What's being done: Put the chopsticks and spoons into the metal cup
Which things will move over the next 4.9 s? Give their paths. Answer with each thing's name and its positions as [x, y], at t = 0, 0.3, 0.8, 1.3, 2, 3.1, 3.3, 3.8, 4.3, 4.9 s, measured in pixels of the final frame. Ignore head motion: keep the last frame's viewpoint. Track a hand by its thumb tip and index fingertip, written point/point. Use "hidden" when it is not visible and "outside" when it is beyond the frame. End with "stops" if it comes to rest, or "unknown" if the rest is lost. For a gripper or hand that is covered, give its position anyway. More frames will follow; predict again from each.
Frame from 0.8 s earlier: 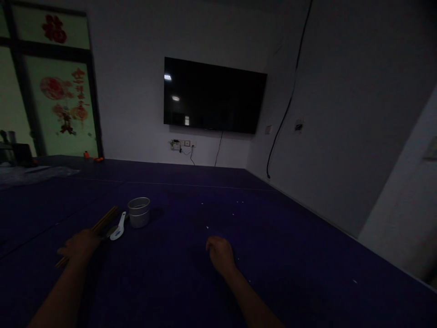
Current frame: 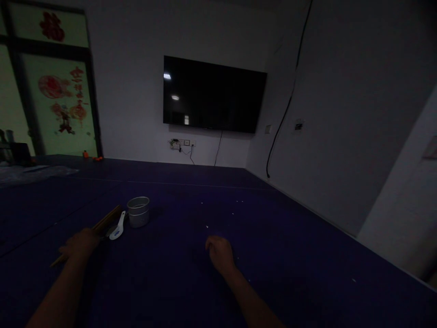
bundle of wooden chopsticks: [89, 233] [99, 223] [121, 201] [184, 239] [187, 245] stops
right hand: [213, 247]/[205, 251] [213, 247]/[204, 251] [210, 245]/[201, 247] [189, 235]/[185, 228] unknown

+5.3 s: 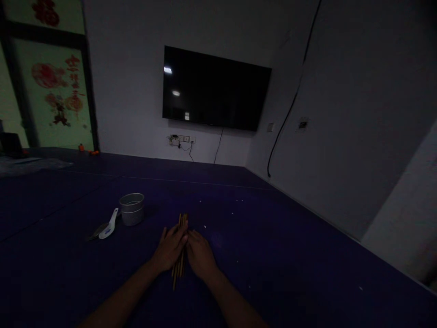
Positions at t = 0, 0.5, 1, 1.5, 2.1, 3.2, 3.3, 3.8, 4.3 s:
left hand: [186, 239]/[190, 223] [179, 235]/[180, 233] [177, 238]/[177, 238] [176, 236]/[175, 238] [172, 241]/[175, 238] [178, 233]/[179, 226] [177, 232]/[179, 225] [178, 230]/[178, 221] [178, 235]/[179, 229]
right hand: [187, 242]/[179, 233] [188, 243]/[180, 233] [187, 245]/[175, 234] [186, 247]/[175, 235] [185, 247]/[174, 243] [185, 247]/[174, 243] [185, 247]/[174, 244] [186, 247]/[174, 237] [185, 247]/[176, 240]

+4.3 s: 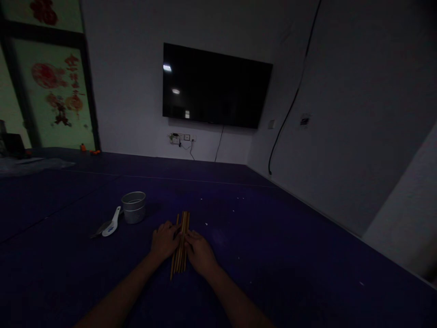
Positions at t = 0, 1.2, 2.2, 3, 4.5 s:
left hand: [180, 232]/[181, 227] [175, 231]/[174, 235] [178, 233]/[179, 234] [178, 232]/[178, 235] [178, 232]/[173, 238]

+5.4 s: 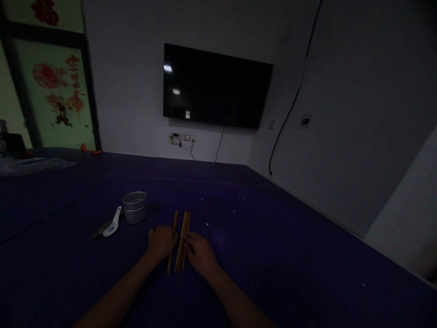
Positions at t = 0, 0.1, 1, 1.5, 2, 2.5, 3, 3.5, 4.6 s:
left hand: [176, 234]/[173, 238] [176, 234]/[173, 239] [179, 231]/[176, 240] [179, 231]/[180, 225] [176, 232]/[181, 226] [175, 231]/[180, 231] [176, 232]/[180, 230] [176, 230]/[178, 229] [178, 234]/[177, 238]

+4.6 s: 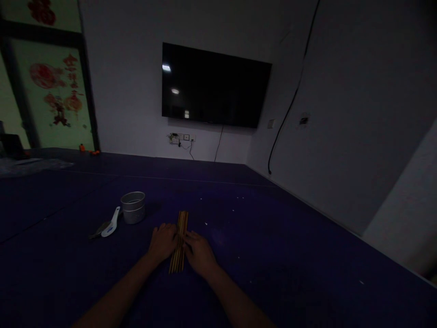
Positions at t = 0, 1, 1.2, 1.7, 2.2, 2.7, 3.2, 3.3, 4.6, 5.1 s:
left hand: [177, 234]/[176, 237] [181, 231]/[177, 236] [181, 232]/[177, 236] [181, 231]/[177, 237] [181, 232]/[177, 237] [180, 232]/[176, 237] [180, 231]/[176, 237] [180, 231]/[177, 236] [121, 218]/[111, 221] [121, 222]/[116, 224]

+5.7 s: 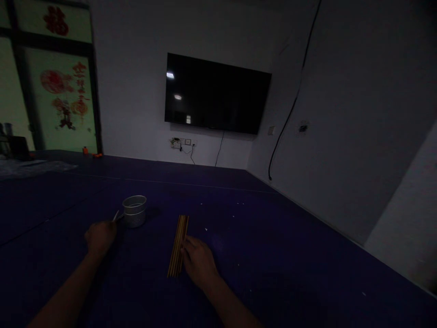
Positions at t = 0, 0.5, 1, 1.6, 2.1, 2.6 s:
white ceramic soup spoon: [113, 220] [113, 204] [195, 237] [201, 230] [197, 236] [196, 237]
left hand: [115, 224]/[113, 232] [115, 214]/[121, 207] [188, 246]/[192, 237] [186, 247]/[190, 236] [189, 246]/[190, 239] [189, 244]/[191, 238]
right hand: [183, 250]/[177, 243] [185, 246]/[179, 236] [198, 241]/[189, 230] [201, 237]/[205, 226] [197, 244]/[199, 232] [198, 245]/[197, 237]

